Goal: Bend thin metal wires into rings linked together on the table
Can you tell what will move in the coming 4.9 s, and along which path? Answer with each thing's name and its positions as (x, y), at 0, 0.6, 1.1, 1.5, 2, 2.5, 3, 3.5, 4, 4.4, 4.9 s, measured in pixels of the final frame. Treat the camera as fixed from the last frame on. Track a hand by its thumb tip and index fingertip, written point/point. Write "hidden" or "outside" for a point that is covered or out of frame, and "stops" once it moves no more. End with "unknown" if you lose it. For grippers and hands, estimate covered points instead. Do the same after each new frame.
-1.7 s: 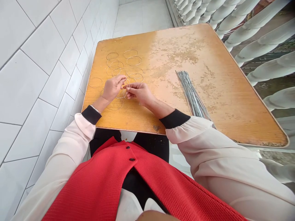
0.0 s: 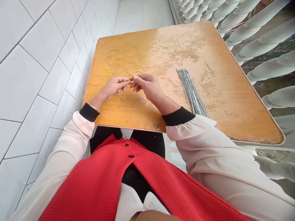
left hand: (132, 81)/(130, 86) (127, 86)/(130, 87) (126, 82)/(127, 86) (127, 83)/(127, 83) (127, 81)/(127, 83) (123, 79)/(123, 81) (128, 78)/(128, 81) (122, 81)/(124, 83) (129, 80)/(128, 86) (130, 80)/(131, 85) (128, 76)/(128, 82)
right hand: (130, 74)/(131, 83) (130, 82)/(135, 86) (129, 82)/(136, 85) (130, 81)/(136, 85) (127, 82)/(133, 84) (136, 72)/(137, 77) (128, 82)/(132, 84) (135, 80)/(134, 81) (131, 83)/(130, 86) (132, 80)/(134, 84) (133, 82)/(131, 80)

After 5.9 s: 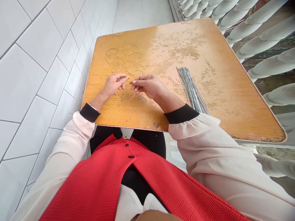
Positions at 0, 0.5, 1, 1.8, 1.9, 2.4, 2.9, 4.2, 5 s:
thin metal wire ring: (128, 90) (124, 92) (124, 93) (124, 94) (124, 94) (123, 94) (128, 90) (122, 100) (127, 114)
left hand: (128, 76)/(129, 80) (113, 68)/(128, 66) (114, 67)/(129, 63) (112, 66)/(131, 66) (113, 67)/(131, 68) (112, 65)/(127, 70) (113, 66)/(124, 71) (117, 84)/(116, 84) (119, 113)/(119, 113)
right hand: (128, 81)/(132, 84) (125, 84)/(126, 85) (125, 88)/(124, 89) (125, 89)/(126, 91) (125, 89)/(125, 91) (124, 90)/(125, 91) (128, 82)/(132, 85) (127, 96)/(128, 98) (133, 108)/(132, 104)

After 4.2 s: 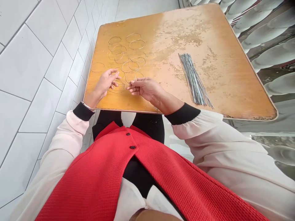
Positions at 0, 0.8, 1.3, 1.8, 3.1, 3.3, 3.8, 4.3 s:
thin metal wire ring: (124, 87) (129, 100) (124, 102) (132, 92) (133, 87) stops
left hand: (120, 70)/(119, 71) (122, 99)/(122, 99) (122, 99)/(119, 102) (129, 95)/(128, 97) (117, 88)/(116, 89) (128, 97)/(130, 96) (128, 98)/(130, 98) (128, 98)/(131, 98)
right hand: (129, 83)/(131, 84) (135, 95)/(134, 91) (128, 100)/(124, 101) (136, 93)/(132, 95) (188, 87)/(184, 83) (188, 85)/(195, 78) (194, 88)/(197, 85) (198, 90)/(200, 86)

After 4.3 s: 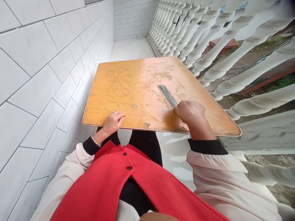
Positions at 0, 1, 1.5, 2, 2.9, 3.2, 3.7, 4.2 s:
thin metal wire: (169, 101) (170, 99) (123, 102) (122, 102) (122, 103) stops
left hand: (124, 117)/(126, 118) (124, 117)/(126, 118) (111, 101)/(112, 100) (106, 101)/(107, 105) (110, 97)/(112, 99) (109, 99)/(111, 101) (110, 100)/(111, 103) (110, 97)/(112, 102)
right hand: (180, 113)/(179, 110) (187, 107)/(184, 107) (134, 103)/(134, 105) (137, 103)/(136, 105) (133, 96)/(135, 100) (135, 97)/(135, 100) (135, 96)/(136, 101) (134, 100)/(133, 103)

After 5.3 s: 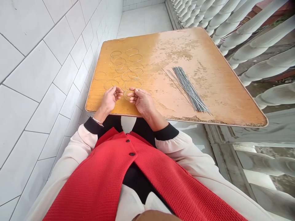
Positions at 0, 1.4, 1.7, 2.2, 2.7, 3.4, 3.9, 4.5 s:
thin metal wire: (125, 91) (128, 97) stops
left hand: (115, 85)/(119, 89) (117, 83)/(119, 92) (116, 83)/(118, 93) (119, 90)/(122, 90) (125, 87)/(126, 93) (123, 86)/(124, 91) (124, 88)/(126, 93) (123, 86)/(124, 91)

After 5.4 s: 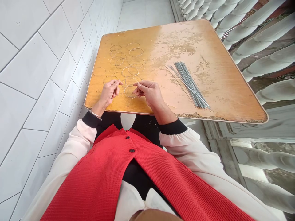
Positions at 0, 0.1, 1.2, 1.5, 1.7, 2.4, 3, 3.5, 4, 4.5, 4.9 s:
left hand: (120, 79)/(121, 86) (121, 79)/(122, 86) (121, 85)/(121, 87) (131, 84)/(131, 86) (129, 83)/(128, 87) (130, 78)/(129, 85) (130, 80)/(129, 88) (132, 79)/(129, 88) (129, 80)/(129, 86) (127, 75)/(126, 87) (122, 77)/(124, 83)
right hand: (135, 83)/(134, 87) (135, 83)/(134, 86) (137, 86)/(134, 87) (130, 86)/(131, 88) (134, 90)/(133, 88) (132, 87)/(129, 87) (132, 90)/(127, 89) (131, 90)/(126, 91) (132, 88)/(128, 88) (131, 83)/(130, 88) (136, 85)/(134, 87)

